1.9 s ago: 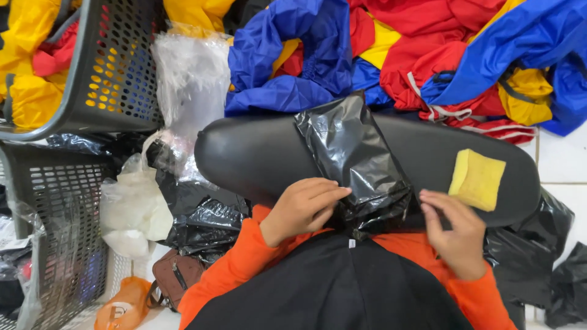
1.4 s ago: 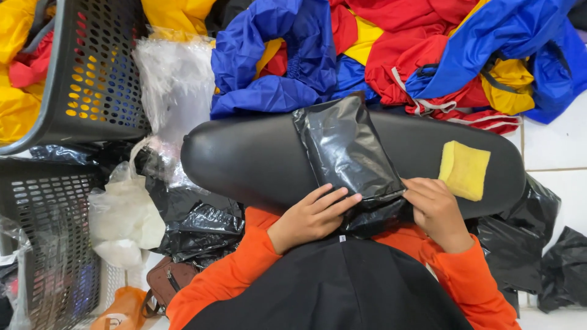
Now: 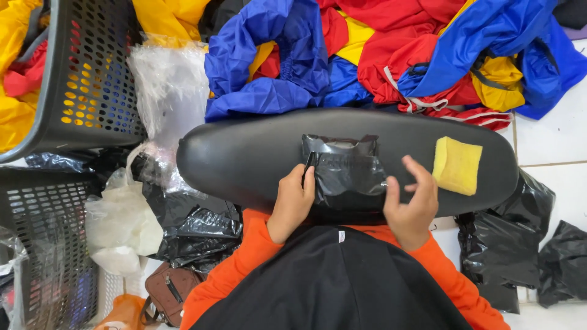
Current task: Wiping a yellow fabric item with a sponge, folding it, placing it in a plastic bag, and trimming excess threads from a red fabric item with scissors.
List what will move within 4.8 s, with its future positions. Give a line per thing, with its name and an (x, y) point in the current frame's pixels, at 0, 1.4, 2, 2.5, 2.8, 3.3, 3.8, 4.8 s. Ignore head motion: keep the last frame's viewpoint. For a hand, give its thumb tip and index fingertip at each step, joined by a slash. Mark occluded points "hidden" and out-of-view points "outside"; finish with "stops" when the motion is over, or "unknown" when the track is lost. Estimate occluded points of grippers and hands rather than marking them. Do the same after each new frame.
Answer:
black plastic mailer bag: (345, 172) (345, 162) (346, 163) (345, 163) (344, 156) (340, 160) (339, 150) (540, 212)
left hand: (311, 166)/(310, 183) (339, 161)/(338, 136) (338, 161)/(340, 137) (333, 160)/(338, 139) (290, 155)/(299, 112) (339, 157)/(328, 146) (330, 171)/(322, 146) (342, 146)/(348, 131)
right hand: (393, 175)/(408, 160) (326, 207)/(332, 159) (331, 200)/(335, 160) (333, 194)/(336, 162) (372, 187)/(357, 166) (373, 153)/(392, 128) (364, 163)/(381, 134) (533, 229)/(538, 226)

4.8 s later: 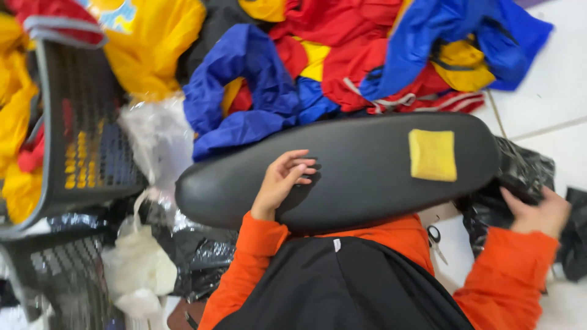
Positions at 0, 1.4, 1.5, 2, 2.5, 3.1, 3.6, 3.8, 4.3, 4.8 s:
black plastic mailer bag: (525, 172) (502, 147) stops
red fabric cover with black trim: (349, 72) (271, 80) (253, 86) (243, 78) (283, 103) (275, 111) (274, 115) (275, 117) (279, 120) (274, 116)
left hand: (302, 168)/(306, 153) (246, 84)/(248, 77) (213, 79)/(223, 74) (243, 94)/(205, 60) (265, 108)/(245, 77) (256, 96)/(258, 97) (255, 106)/(262, 103) (260, 108)/(264, 105) (267, 112)/(269, 105) (264, 111)/(263, 106)
right hand: (525, 190)/(531, 186) (247, 100)/(255, 84) (248, 111)/(262, 72) (261, 105)/(261, 101) (297, 68)/(295, 89) (263, 104)/(266, 83) (267, 97)/(267, 92) (269, 94)/(266, 95) (282, 87)/(287, 101) (275, 89)/(285, 65)

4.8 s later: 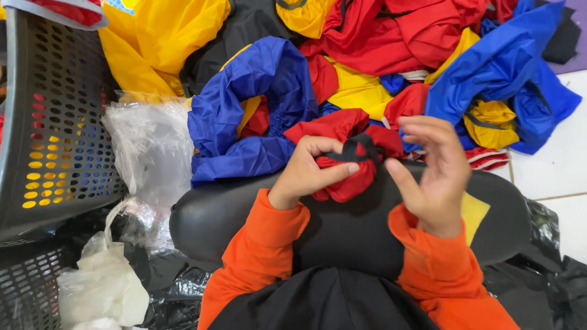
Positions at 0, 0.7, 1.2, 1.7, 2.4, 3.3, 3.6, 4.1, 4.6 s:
red fabric cover with black trim: (341, 156) (310, 167) (326, 159) (332, 179) (331, 181) (326, 172) (325, 167) (305, 133) (298, 117)
black-handled scissors: hidden hidden hidden hidden outside (398, 249) (395, 249) (381, 172) (354, 168)
left hand: (354, 168)/(353, 161) (305, 149)/(317, 144) (337, 144)/(334, 134) (340, 173)/(349, 175) (333, 158)/(320, 182) (337, 155)/(317, 175) (335, 159)/(314, 176) (317, 145)/(319, 156) (320, 147)/(319, 147)
right hand: (387, 159)/(407, 133) (432, 296)/(433, 284) (433, 327)/(433, 313) outside/(430, 329) (492, 311)/(478, 306) (403, 271)/(404, 249) (412, 269)/(403, 238) (373, 188)/(390, 157) (344, 186)/(357, 158)

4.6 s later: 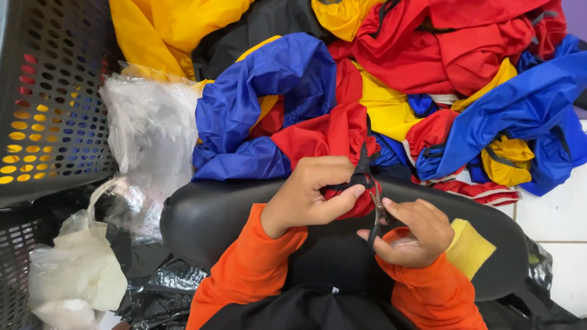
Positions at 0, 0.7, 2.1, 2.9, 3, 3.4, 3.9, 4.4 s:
red fabric cover with black trim: (335, 151) (333, 153) (324, 155) (329, 160) (329, 160) (333, 163) (339, 170) (341, 165)
black-handled scissors: (378, 209) (374, 212) (369, 201) (398, 194) (408, 194) (393, 230) (407, 237) (379, 228)
left hand: (356, 192)/(356, 193) (354, 192)/(357, 191) (351, 177)/(331, 194) (335, 181)/(362, 187) (336, 184)/(361, 189) (339, 186)/(364, 192) (355, 215)/(362, 203) (359, 206)/(369, 186)
right hand: (363, 226)/(385, 200) (362, 225)/(382, 202) (365, 211)/(375, 194) (382, 213)/(397, 189) (388, 212)/(404, 187) (368, 247)/(387, 214) (385, 253)/(408, 221) (358, 232)/(386, 218)

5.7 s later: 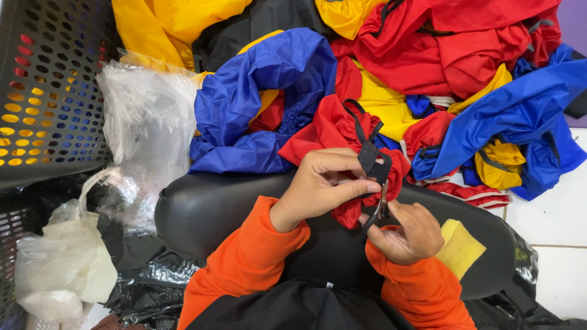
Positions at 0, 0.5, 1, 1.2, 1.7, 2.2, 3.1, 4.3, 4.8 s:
red fabric cover with black trim: (347, 151) (348, 149) (347, 149) (347, 149) (347, 157) (343, 183) (325, 190) (357, 191) (357, 195)
black-handled scissors: (382, 207) (383, 208) (382, 207) (382, 206) (428, 217) (397, 203) (367, 185) (441, 185) (442, 196)
left hand: (381, 188)/(378, 179) (384, 190)/(385, 180) (380, 189)/(382, 177) (380, 189)/(381, 177) (358, 180)/(367, 180) (328, 195)/(339, 209) (308, 266)/(291, 244) (362, 204)/(398, 179) (342, 175)/(374, 177)
right hand: (361, 207)/(389, 196) (360, 210)/(389, 197) (364, 207)/(390, 199) (365, 205)/(390, 198) (394, 229)/(427, 194) (368, 213)/(395, 183) (360, 184)/(372, 165) (413, 206)/(424, 172) (411, 210)/(430, 175)

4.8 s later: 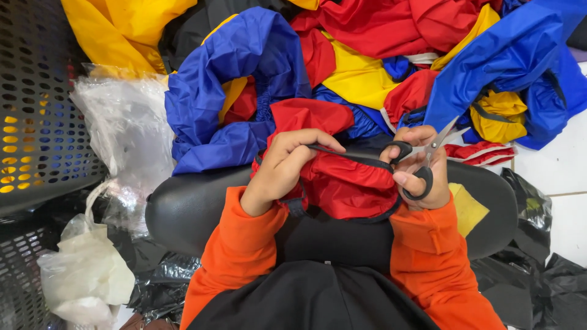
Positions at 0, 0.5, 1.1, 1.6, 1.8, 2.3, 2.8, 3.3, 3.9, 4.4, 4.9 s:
red fabric cover with black trim: (335, 170) (331, 169) (325, 176) (321, 162) (320, 163) (327, 156) (321, 156) (305, 157) (322, 163) (315, 169) (312, 205)
black-handled scissors: (425, 156) (442, 146) (404, 179) (413, 156) (388, 165) (412, 139) (402, 128) (388, 147) (411, 157) (378, 193) (386, 194)
left hand: (312, 153)/(344, 149) (303, 167)/(347, 135) (324, 172)/(315, 101) (342, 154)/(339, 148) (335, 142)/(335, 144) (311, 115)/(319, 123) (297, 113)/(308, 116) (289, 111)/(286, 120) (289, 122)/(302, 118) (364, 283)/(365, 190) (311, 227)/(320, 249)
right hand: (395, 176)/(411, 137) (411, 169)/(429, 129) (385, 209)/(386, 164) (379, 170)/(406, 131) (359, 173)/(380, 144) (389, 154)/(394, 132) (382, 150)/(385, 131) (359, 169)/(369, 152) (384, 175)/(391, 158) (358, 218)/(360, 193) (348, 223)/(360, 189)

